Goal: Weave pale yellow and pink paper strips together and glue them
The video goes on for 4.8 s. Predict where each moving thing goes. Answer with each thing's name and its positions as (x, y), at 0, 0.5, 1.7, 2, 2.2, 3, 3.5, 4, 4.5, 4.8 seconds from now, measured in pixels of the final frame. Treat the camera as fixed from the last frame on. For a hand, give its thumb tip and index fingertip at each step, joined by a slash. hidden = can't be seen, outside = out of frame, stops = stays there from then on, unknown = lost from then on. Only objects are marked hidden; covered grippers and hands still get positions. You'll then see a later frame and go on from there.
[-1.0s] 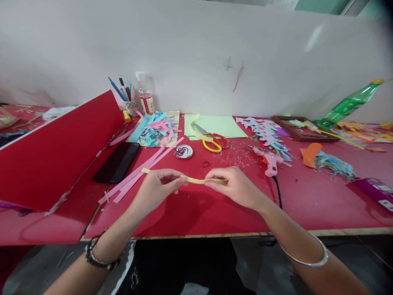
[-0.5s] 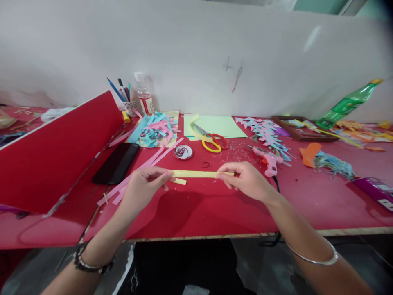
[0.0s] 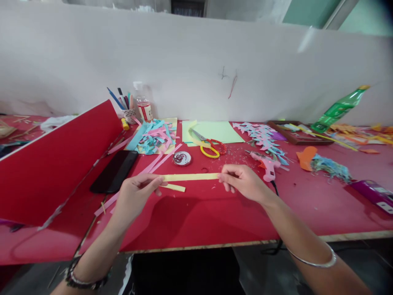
long pale yellow paper strip: (193, 129) (193, 129) (219, 185) (218, 194) (206, 199) (196, 212) (188, 212) (186, 211) (181, 211) (182, 211)
left hand: (162, 178)/(163, 183) (158, 175)/(150, 159) (210, 190)/(213, 170) (200, 203)/(197, 192) (183, 204)/(183, 208) (177, 222)/(180, 220) (170, 224)/(177, 221) (167, 224)/(162, 229) (163, 223)/(151, 232) (159, 223)/(147, 232)
right hand: (217, 177)/(227, 187) (205, 156)/(204, 156) (235, 173)/(224, 172) (253, 175)/(242, 168) (243, 188)/(233, 184) (202, 216)/(202, 219) (195, 221)/(192, 219) (188, 218)/(192, 222) (186, 215)/(192, 217) (186, 214)/(192, 216)

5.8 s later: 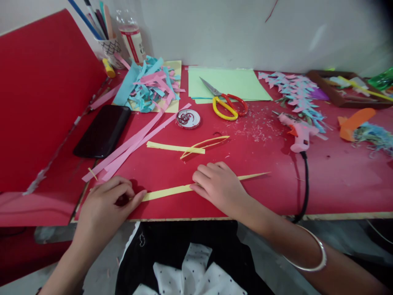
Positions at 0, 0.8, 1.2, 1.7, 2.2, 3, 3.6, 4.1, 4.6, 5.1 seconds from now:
long pale yellow paper strip: (191, 188) (198, 186) (197, 186) (198, 186) (199, 184) (198, 184) (195, 186) (188, 186) (199, 189) (214, 174)
left hand: (142, 192)/(129, 202) (184, 217)/(183, 190) (191, 222)/(190, 189) (185, 219)/(188, 189) (186, 220)/(189, 190) (175, 218)/(177, 191) (148, 222)/(134, 202) (180, 186)/(178, 190) (197, 180)/(189, 185) (212, 170)/(211, 175)
right hand: (192, 183)/(198, 184) (200, 185)/(206, 183) (223, 179)/(231, 182) (249, 173)/(256, 179) (265, 169)/(263, 169) (222, 213)/(223, 180) (238, 202)/(240, 176) (205, 186)/(198, 177) (214, 178)/(214, 182) (214, 159)/(209, 161)

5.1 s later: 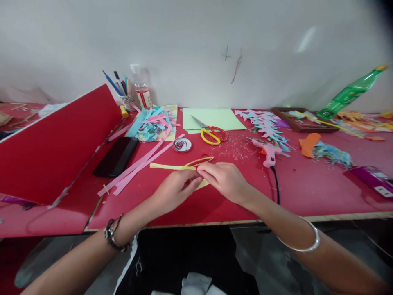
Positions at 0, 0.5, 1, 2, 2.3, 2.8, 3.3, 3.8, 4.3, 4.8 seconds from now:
long pale yellow paper strip: (201, 184) (193, 181) (205, 166) (200, 185) (200, 178) (189, 184) (189, 188) (222, 176) (203, 182) (192, 181)
left hand: (199, 180)/(200, 185) (185, 178)/(181, 186) unknown
right hand: (200, 172)/(198, 175) (200, 178)/(207, 187) (234, 165)/(238, 173) (217, 182)/(220, 189) (241, 170)/(242, 176) (198, 186)/(196, 191) (195, 186)/(201, 198) (240, 175)/(243, 185) (229, 174)/(230, 184) (222, 171)/(216, 163)

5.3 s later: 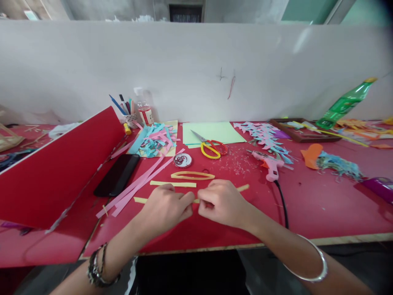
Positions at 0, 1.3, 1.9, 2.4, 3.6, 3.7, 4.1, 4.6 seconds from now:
long pale yellow paper strip: (195, 201) (205, 164) (204, 215) (207, 214) (202, 224) (202, 225) (201, 225) (190, 226)
left hand: (186, 199)/(183, 207) (165, 183)/(174, 171) (204, 175)/(195, 183) (201, 174)/(196, 184) (191, 167)/(190, 178) stops
right hand: (204, 198)/(208, 206) (222, 176)/(224, 190) (193, 163)/(200, 161) (193, 163)/(197, 165) (191, 173)/(194, 176) (191, 175)/(194, 177) (193, 169)/(196, 173) (190, 169)/(192, 178)

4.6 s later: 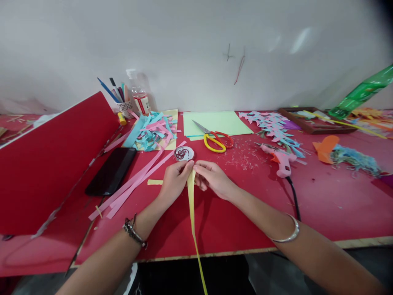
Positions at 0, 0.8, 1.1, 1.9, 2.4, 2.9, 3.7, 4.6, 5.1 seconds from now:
long pale yellow paper strip: (193, 230) (195, 230) (204, 228) (191, 219) (191, 210) (192, 202) (192, 190) (192, 183) (193, 175)
left hand: (194, 162)/(194, 176) (193, 161)/(196, 178) (197, 162)/(199, 176) (193, 161)/(196, 177) (196, 163)/(203, 179) (191, 160)/(193, 176) (198, 164)/(202, 180) (193, 162)/(196, 178) (194, 162)/(199, 178)

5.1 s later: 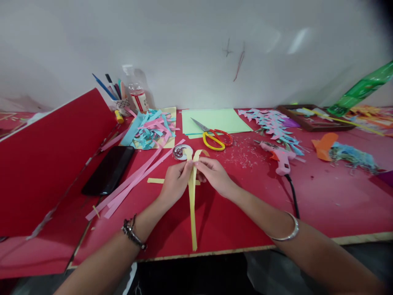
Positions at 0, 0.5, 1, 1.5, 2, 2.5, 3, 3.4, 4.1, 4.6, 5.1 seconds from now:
long pale yellow paper strip: (192, 174) (191, 167) (190, 157) (188, 153) (183, 151) (181, 146) (178, 144) (179, 141) (176, 144) (172, 144) (173, 146)
left hand: (193, 161)/(198, 176) (194, 161)/(199, 176) (196, 163)/(200, 176) (197, 163)/(201, 176) (197, 163)/(198, 178) (192, 160)/(194, 176) (190, 160)/(190, 176) (195, 163)/(195, 177) (195, 164)/(190, 177) (187, 159)/(183, 172) (191, 164)/(193, 171)
right hand: (193, 162)/(197, 173) (194, 162)/(198, 171) (197, 159)/(201, 170) (199, 157)/(203, 169) (200, 157)/(204, 167) (198, 159)/(203, 170) (196, 161)/(202, 171) (196, 160)/(199, 169) (196, 161)/(201, 169) (203, 154)/(207, 164) (211, 145)/(211, 152)

